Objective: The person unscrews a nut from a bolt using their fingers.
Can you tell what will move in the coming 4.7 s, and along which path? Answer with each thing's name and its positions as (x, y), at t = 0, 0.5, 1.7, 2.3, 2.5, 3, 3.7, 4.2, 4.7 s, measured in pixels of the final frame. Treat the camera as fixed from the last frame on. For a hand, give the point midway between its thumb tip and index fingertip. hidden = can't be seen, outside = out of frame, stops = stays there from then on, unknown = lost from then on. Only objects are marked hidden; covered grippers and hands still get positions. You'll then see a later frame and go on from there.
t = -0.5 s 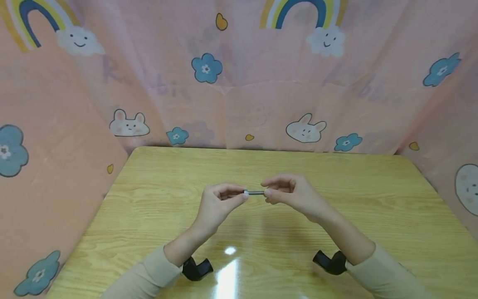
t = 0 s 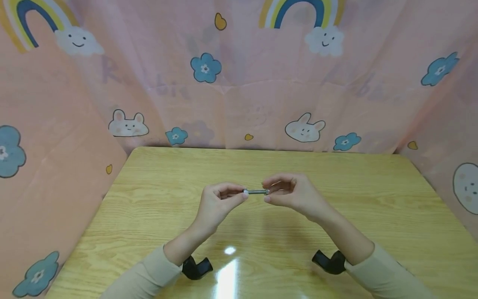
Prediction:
silver hex nut: (267, 192) (269, 191) (270, 192) (268, 192) (268, 191) (270, 191) (275, 194) (282, 191) (281, 199)
right hand: (270, 192) (272, 193) (273, 192) (272, 191) (273, 191) (273, 190) (279, 193) (286, 191) (286, 198)

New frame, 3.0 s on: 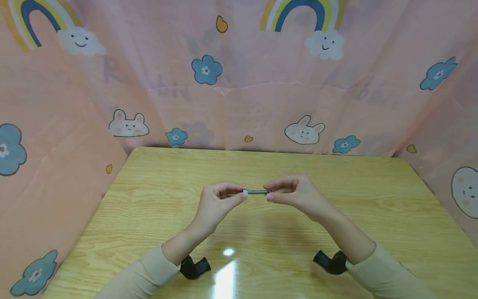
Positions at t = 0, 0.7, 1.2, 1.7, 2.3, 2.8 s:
silver metal bolt: (255, 192) (251, 190) (247, 188) (250, 201) (248, 206) (247, 207)
silver hex nut: (269, 192) (274, 195) (281, 192) (280, 200) (277, 207) (276, 209)
left hand: (253, 192) (248, 191) (247, 188) (251, 198) (251, 203) (249, 206)
right hand: (272, 192) (278, 195) (285, 193) (285, 200) (281, 208) (281, 210)

